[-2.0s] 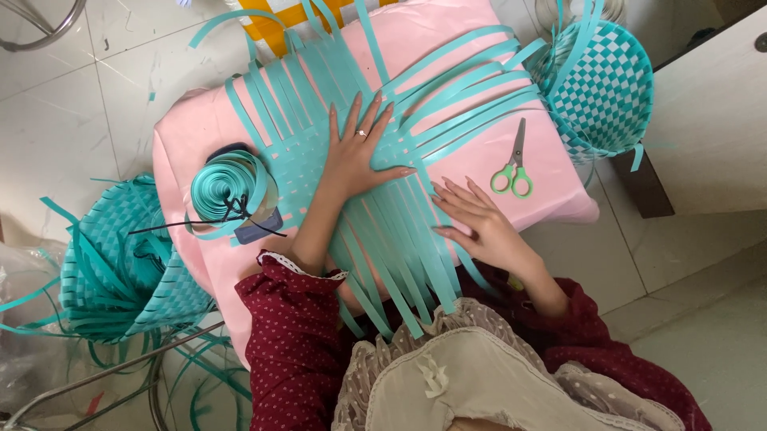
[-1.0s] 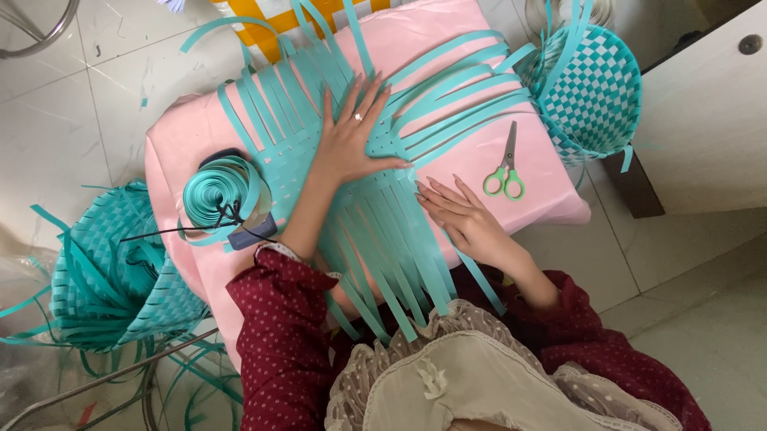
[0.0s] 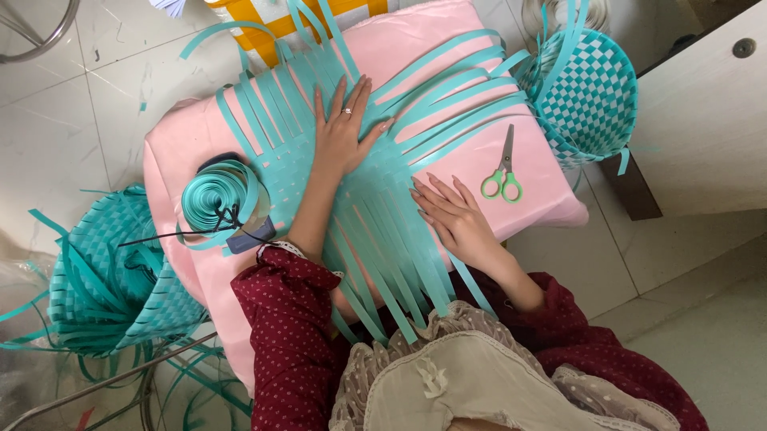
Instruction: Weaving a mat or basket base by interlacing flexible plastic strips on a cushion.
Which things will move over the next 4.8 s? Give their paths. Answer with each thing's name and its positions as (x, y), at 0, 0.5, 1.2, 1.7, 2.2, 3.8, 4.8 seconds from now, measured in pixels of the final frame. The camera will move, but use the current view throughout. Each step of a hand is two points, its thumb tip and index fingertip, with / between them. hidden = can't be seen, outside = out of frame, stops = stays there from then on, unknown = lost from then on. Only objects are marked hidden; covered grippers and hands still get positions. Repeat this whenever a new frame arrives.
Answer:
turquoise plastic strip: hidden hidden hidden hidden hidden (736, 98) (493, 126)
left hand: (388, 123)/(370, 82) (387, 122)/(369, 84) (392, 123)/(365, 83) (408, 135)/(365, 83) (409, 134)/(368, 82) (431, 164)/(441, 153) (431, 177)/(433, 158)
right hand: (429, 215)/(411, 193) (431, 220)/(416, 195) (432, 217)/(415, 194) (431, 217)/(415, 194) (552, 97)/(542, 99) (739, 169)/outside (498, 155)/(483, 150)

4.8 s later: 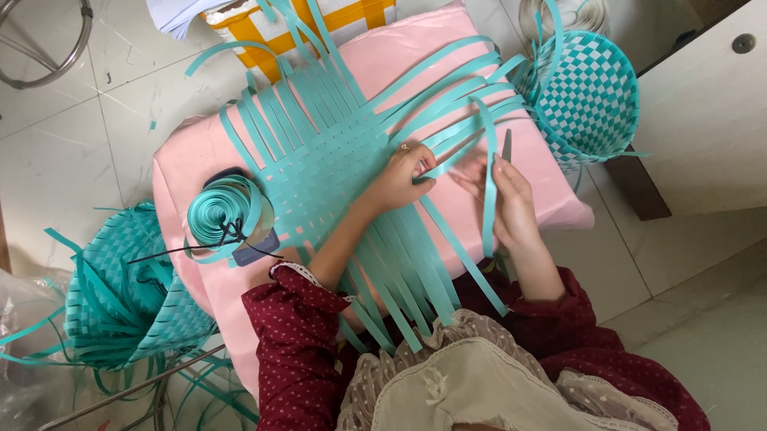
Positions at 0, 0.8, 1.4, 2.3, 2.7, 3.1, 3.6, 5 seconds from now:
turquoise plastic strip: (489, 134) (518, 232) (484, 233) (431, 149) (430, 146) (431, 149) (425, 157) (462, 205)
left hand: (430, 186)/(432, 167) (423, 174)/(425, 159) (418, 160)/(429, 150) (397, 143)/(405, 147) (401, 154)/(418, 148) (407, 159)/(409, 142) (402, 150)/(420, 126) (382, 127)/(393, 113)
right hand: (495, 162)/(480, 158) (509, 224)/(493, 211) (459, 204)/(451, 196) (428, 167)/(424, 158) (429, 167)/(425, 160) (429, 166)/(424, 157) (426, 165)/(421, 152) (404, 144)/(399, 128)

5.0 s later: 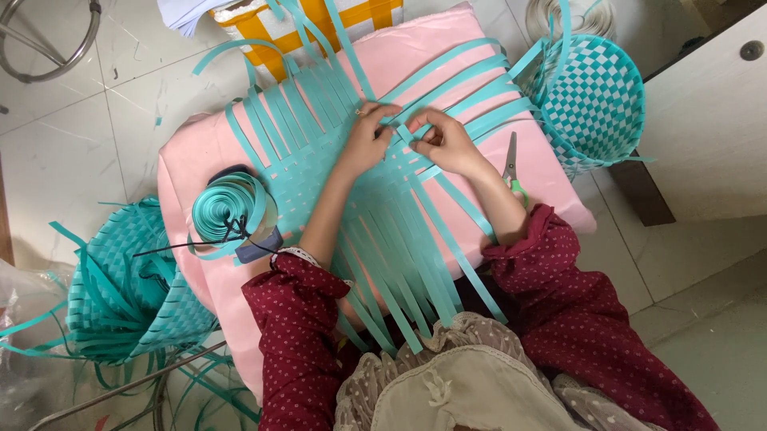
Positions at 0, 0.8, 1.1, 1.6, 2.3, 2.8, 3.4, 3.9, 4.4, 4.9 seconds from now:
left hand: (388, 127)/(399, 113) (391, 128)/(399, 114) (389, 132)/(402, 121) (392, 137)/(405, 128) (395, 134)/(399, 130) (394, 138)/(400, 126) (400, 132)/(413, 120) (395, 128)/(408, 114) (384, 125)/(389, 93) (393, 129)/(398, 108)
right hand: (410, 145)/(405, 128) (413, 144)/(407, 128) (418, 143)/(412, 134) (416, 143)/(413, 135) (416, 142)/(413, 133) (415, 145)/(417, 135) (415, 136)/(420, 129) (420, 130)/(427, 133) (408, 129)/(408, 118) (412, 131)/(412, 119)

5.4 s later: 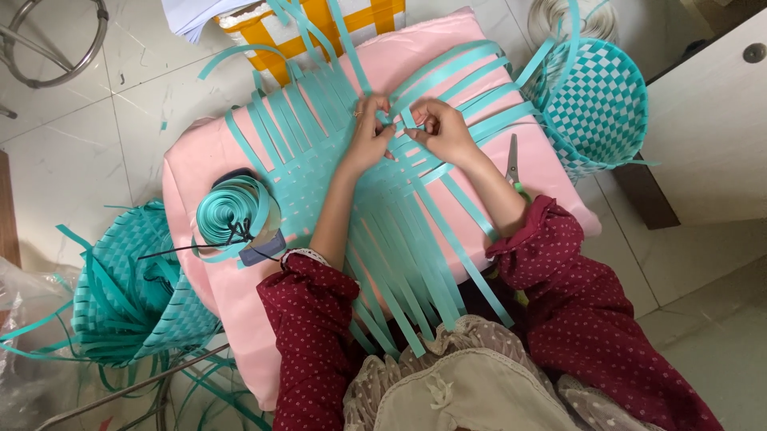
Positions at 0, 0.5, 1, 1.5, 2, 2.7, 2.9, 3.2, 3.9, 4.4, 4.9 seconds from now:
turquoise plastic strip: (470, 207) (468, 207) (468, 207) (468, 206) (467, 206) (465, 206) (465, 206) (465, 205) (459, 199) (451, 184) (445, 187)
left hand: (392, 127)/(391, 111) (395, 129)/(400, 99) (391, 127)/(396, 95) (394, 124)/(400, 101) (389, 124)/(397, 100) (382, 122)/(398, 107) (377, 117)/(392, 103) (371, 112)/(386, 94) (377, 114)/(366, 81) (407, 148)/(386, 94) (408, 151)/(387, 96)
right hand: (408, 131)/(410, 120) (408, 129)/(410, 118) (406, 138)/(407, 120) (406, 137)/(406, 125) (401, 135)/(408, 121) (402, 125)/(408, 124) (404, 124)/(410, 120) (416, 112)/(419, 109) (388, 110)/(399, 108) (380, 69)/(383, 78) (417, 74)/(395, 51)

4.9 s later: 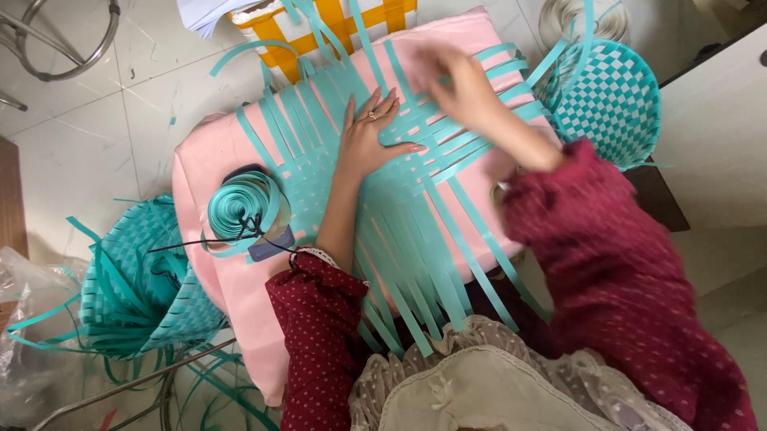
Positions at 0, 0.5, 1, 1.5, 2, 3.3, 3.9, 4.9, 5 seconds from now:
turquoise plastic strip: (458, 189) (456, 194) (448, 192) (446, 194) (453, 196) (459, 194) (445, 190) (441, 192) (434, 192)
left hand: (420, 152)/(401, 96) (422, 147)/(399, 103) (419, 147)/(397, 105) (420, 147)/(398, 106) (422, 148)/(401, 106) (422, 148)/(401, 105) (439, 183)/(417, 110) (454, 195)/(412, 101) (450, 197)/(405, 101)
right hand: (432, 76)/(412, 52) (479, 236)/(455, 218) (466, 240)/(455, 221) (459, 236)/(452, 208) (458, 228)/(450, 203) (466, 220)/(454, 196) (457, 201)/(448, 190) (423, 133)/(419, 93) (423, 134)/(421, 91)

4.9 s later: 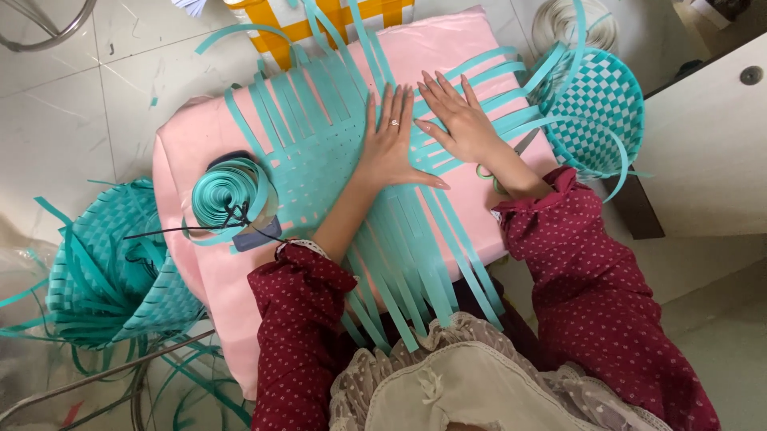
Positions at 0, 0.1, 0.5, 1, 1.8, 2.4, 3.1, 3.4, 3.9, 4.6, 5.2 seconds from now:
left hand: (448, 189)/(410, 91) (443, 191)/(403, 91) (439, 193)/(397, 96) (445, 184)/(406, 94) (439, 190)/(398, 101) (399, 130)/(389, 94) (422, 166)/(393, 100) (424, 168)/(393, 101) (424, 168)/(395, 100) (422, 165)/(391, 97) (368, 146)/(289, 107)
right hand: (421, 125)/(418, 84) (421, 126)/(420, 83) (423, 123)/(419, 83) (423, 124)/(420, 83) (425, 124)/(421, 83) (424, 123)/(422, 82) (421, 123)/(412, 99) (413, 138)/(409, 122) (415, 144)/(411, 124) (411, 140)/(408, 92) (414, 135)/(411, 97)

